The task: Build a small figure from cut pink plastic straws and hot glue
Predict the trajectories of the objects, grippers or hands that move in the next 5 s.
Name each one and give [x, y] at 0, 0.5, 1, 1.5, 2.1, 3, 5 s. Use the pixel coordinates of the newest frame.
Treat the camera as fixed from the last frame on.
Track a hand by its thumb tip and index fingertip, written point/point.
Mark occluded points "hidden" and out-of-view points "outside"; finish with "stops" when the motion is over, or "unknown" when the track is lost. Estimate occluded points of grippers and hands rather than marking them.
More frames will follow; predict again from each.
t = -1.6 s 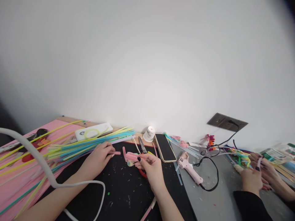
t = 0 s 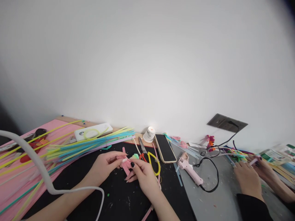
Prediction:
bunch of short pink pipe cleaner pieces: [128, 166] [130, 161] [136, 155] [136, 155] [131, 159] hidden [114, 155]
short pink pipe cleaner piece: [124, 151] [123, 151] [122, 152] [123, 159] [129, 160] hidden hidden
left hand: [124, 159]/[126, 157] [123, 154]/[126, 149] [120, 159]/[122, 162] [118, 161]/[126, 152] [131, 163]/[130, 155] unknown
right hand: [131, 163]/[126, 162] [130, 164]/[125, 165] [136, 159]/[131, 158] [136, 159]/[133, 165] [131, 165]/[128, 169] [129, 164]/[125, 169] [124, 176]/[125, 176]

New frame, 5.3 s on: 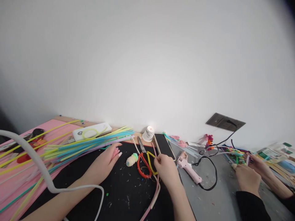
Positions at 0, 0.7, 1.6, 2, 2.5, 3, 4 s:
long pink pipe cleaner: [157, 189] [158, 193] [157, 183] [149, 179] [137, 163] [138, 161] [141, 160]
left hand: [121, 154]/[122, 146] [125, 168]/[134, 160] [126, 157]/[130, 150] [123, 151]/[126, 149] [123, 152]/[125, 144] [126, 159]/[132, 163] [129, 168]/[135, 156]

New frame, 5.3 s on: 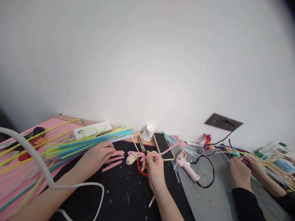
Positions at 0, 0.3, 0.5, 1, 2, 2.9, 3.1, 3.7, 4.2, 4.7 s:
long pink pipe cleaner: [151, 155] [151, 155] [151, 155] [151, 155] [146, 161] [146, 158] stops
short pink pipe cleaner piece: [118, 152] [119, 147] [120, 145] [118, 146] [125, 158] [128, 157] [130, 155] [131, 161] stops
left hand: [116, 151]/[116, 156] [116, 149]/[119, 150] [116, 147]/[120, 146] [118, 152]/[123, 145] [130, 159]/[130, 155] [129, 157]/[132, 155] [128, 158]/[131, 153] [124, 160]/[129, 162] [125, 161]/[130, 162] [124, 161]/[128, 164]
right hand: [147, 152]/[148, 158] [146, 152]/[148, 158] [146, 152]/[148, 157] [146, 152]/[148, 158] [138, 158]/[138, 162] [141, 155]/[140, 161] [142, 154]/[142, 161] [141, 155]/[140, 163] [143, 154]/[142, 163] [144, 154]/[143, 163]

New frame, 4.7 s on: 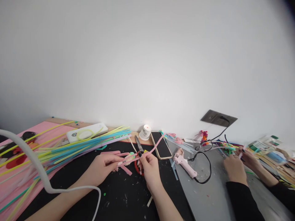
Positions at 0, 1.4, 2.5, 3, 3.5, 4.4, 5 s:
right hand: [141, 153]/[141, 162] [137, 156]/[136, 160] [140, 154]/[134, 156] [137, 157]/[138, 163] [137, 157]/[139, 164] stops

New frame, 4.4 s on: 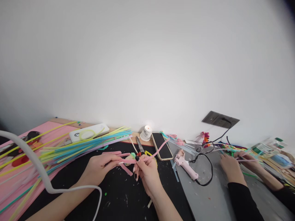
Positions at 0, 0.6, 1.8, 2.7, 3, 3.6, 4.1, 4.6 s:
long pink pipe cleaner: [145, 160] [146, 161] [151, 157] [149, 157] [149, 158] [148, 159] [147, 156] [148, 158]
left hand: [118, 159]/[123, 161] [120, 162]/[124, 161] [121, 162]/[121, 168] [124, 165]/[126, 166] [123, 165]/[126, 165] [124, 165]/[126, 167] [123, 164]/[124, 166] [124, 166]/[128, 162]
right hand: [138, 157]/[139, 165] [138, 157]/[139, 166] [145, 153]/[147, 162] [138, 157]/[142, 161] [138, 157]/[142, 161] [137, 158]/[142, 161] [142, 153]/[140, 156] [137, 157]/[139, 158]

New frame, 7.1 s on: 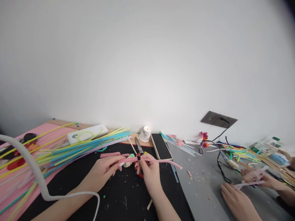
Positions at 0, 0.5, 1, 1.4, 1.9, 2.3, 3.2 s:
long pink pipe cleaner: [151, 160] [151, 160] [151, 160] [151, 159] [148, 157] [145, 160] [147, 168]
left hand: [120, 163]/[127, 161] [120, 163]/[126, 161] [124, 167]/[128, 169] [123, 165]/[127, 167] [123, 165]/[126, 169] [124, 169]/[132, 167] [121, 170]/[132, 160]
right hand: [139, 156]/[139, 163] [139, 156]/[138, 162] [138, 156]/[137, 163] [138, 157]/[136, 161] [137, 158]/[136, 162] [132, 162]/[132, 167] [129, 164]/[131, 168]

